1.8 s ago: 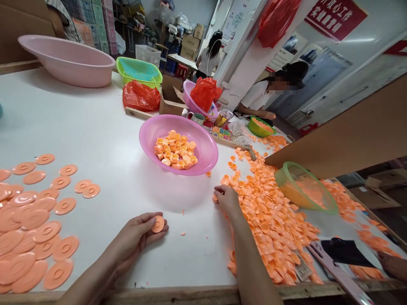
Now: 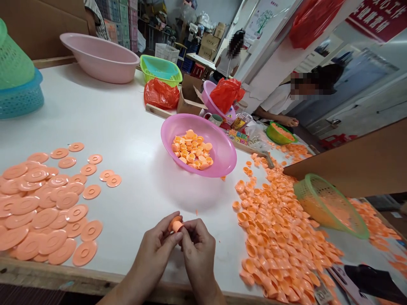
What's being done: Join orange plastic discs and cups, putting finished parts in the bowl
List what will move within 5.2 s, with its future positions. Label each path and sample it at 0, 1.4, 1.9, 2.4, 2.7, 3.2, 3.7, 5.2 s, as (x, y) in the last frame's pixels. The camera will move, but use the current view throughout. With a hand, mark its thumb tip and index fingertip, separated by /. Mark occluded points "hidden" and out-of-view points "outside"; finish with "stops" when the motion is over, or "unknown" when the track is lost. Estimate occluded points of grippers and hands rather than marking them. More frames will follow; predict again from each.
orange plastic disc: hidden hidden (143, 207) (164, 223) (166, 226) (165, 196) hidden hidden
small orange plastic cup: hidden hidden (204, 194) (167, 226) (167, 229) (167, 198) hidden hidden
orange plastic disc: hidden hidden (114, 198) (114, 198) (114, 198) (114, 198) (126, 198) (166, 224)
right hand: (182, 227)/(180, 231) (245, 185)/(242, 186) (204, 193)/(200, 190) (173, 226)/(174, 231) (177, 230)/(173, 240) (181, 195)/(174, 203) (244, 192)/(242, 195) (173, 227)/(169, 221)

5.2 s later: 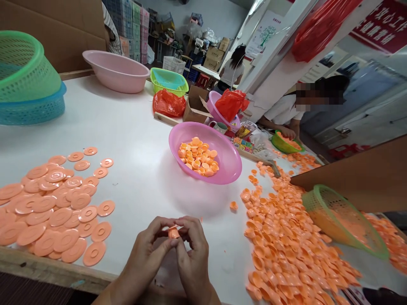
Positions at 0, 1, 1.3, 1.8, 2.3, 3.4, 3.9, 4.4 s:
orange plastic disc: (106, 208) (135, 213) (172, 224) (175, 231) (169, 234) (172, 234) hidden hidden
small orange plastic cup: (233, 206) (233, 206) (208, 215) (177, 234) (169, 237) (174, 239) hidden hidden
left hand: (177, 236)/(178, 226) (145, 204)/(134, 208) (176, 218)/(177, 216) (181, 236)/(184, 226) (171, 240)/(180, 228) (172, 239)/(175, 235) (132, 218)/(129, 215) unknown
right hand: (179, 232)/(176, 226) (246, 195)/(244, 195) (211, 212)/(207, 210) (183, 240)/(181, 242) (174, 238)/(171, 240) (180, 239)/(174, 232) (221, 177)/(217, 169) (257, 220)/(252, 218)

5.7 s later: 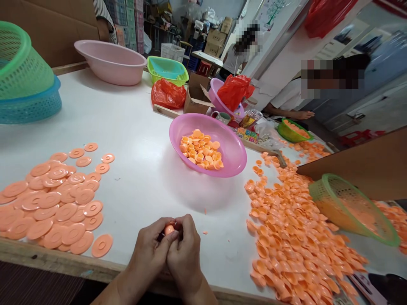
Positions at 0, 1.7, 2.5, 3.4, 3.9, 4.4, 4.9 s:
orange plastic disc: (102, 245) (157, 228) (180, 231) (170, 225) hidden hidden hidden
small orange plastic cup: hidden (252, 224) (180, 235) (170, 229) hidden hidden hidden
orange plastic disc: hidden hidden hidden hidden hidden (155, 217) (179, 227)
left hand: (176, 230)/(179, 222) (163, 221)/(158, 223) (179, 238)/(188, 225) (172, 230)/(175, 227) unknown
right hand: (176, 228)/(173, 226) (257, 225)/(250, 219) (185, 236)/(180, 229) (177, 228)/(173, 229) (231, 162)/(225, 154) (262, 213)/(260, 214) (185, 230)/(182, 234)

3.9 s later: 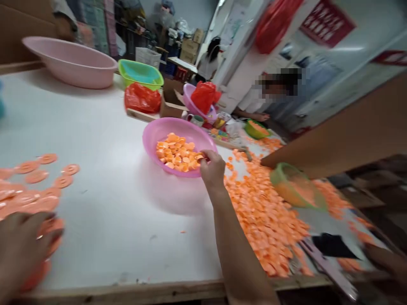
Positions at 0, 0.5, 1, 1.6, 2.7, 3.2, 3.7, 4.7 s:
orange plastic disc: hidden (131, 223) (156, 229) (151, 231) (150, 227) (151, 210) hidden hidden
small orange plastic cup: hidden hidden (158, 231) (152, 235) (153, 230) (153, 211) hidden hidden
orange plastic disc: hidden (92, 238) (92, 238) (92, 238) (92, 238) (92, 238) (116, 236) (155, 233)
right hand: (203, 160)/(198, 154) (233, 203)/(232, 204) (162, 230)/(160, 235) (162, 236)/(154, 227) (159, 228)/(152, 226) (165, 207)/(158, 204) (227, 176)/(227, 170) (167, 234)/(158, 229)

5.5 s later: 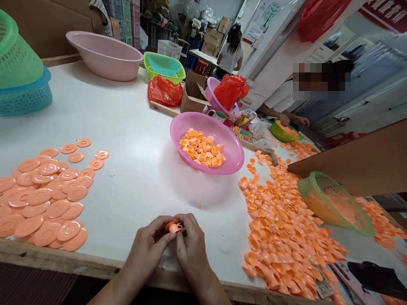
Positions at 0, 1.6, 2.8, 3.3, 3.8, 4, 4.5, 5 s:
orange plastic disc: hidden hidden (165, 224) (147, 212) hidden hidden hidden hidden
small orange plastic cup: hidden hidden (165, 228) (149, 215) hidden hidden hidden hidden
orange plastic disc: hidden hidden (114, 220) (114, 220) (114, 220) (115, 219) (161, 231) (162, 225)
small orange plastic cup: hidden hidden (237, 218) (237, 218) (237, 218) (226, 220) (165, 240) (165, 229)
right hand: (182, 231)/(175, 220) (258, 206)/(257, 209) (170, 227)/(170, 230) (165, 210)/(162, 206) (240, 199)/(240, 192) (226, 219)/(221, 214) (165, 235)/(167, 233) (173, 232)/(169, 231)

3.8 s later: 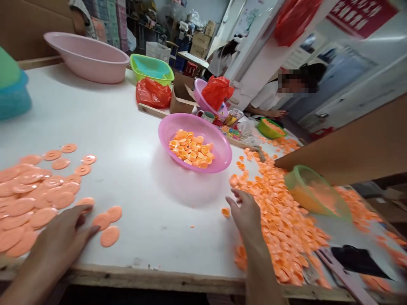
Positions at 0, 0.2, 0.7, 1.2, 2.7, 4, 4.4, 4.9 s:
orange plastic disc: (101, 222) (98, 224) (146, 232) (148, 226) hidden hidden hidden hidden
small orange plastic cup: (226, 213) (215, 216) (151, 241) (150, 229) hidden hidden hidden hidden
orange plastic disc: (114, 213) (114, 213) (114, 213) (114, 213) (140, 220) (156, 224) stops
small orange plastic cup: hidden hidden hidden hidden (232, 164) (166, 220) (157, 224) (159, 229)
right hand: (228, 195)/(228, 189) (216, 215)/(211, 211) (153, 237)/(156, 234) (162, 233)/(158, 232) (231, 165)/(233, 162) (172, 224)/(167, 228) (163, 230)/(149, 228) (159, 227)/(161, 225)

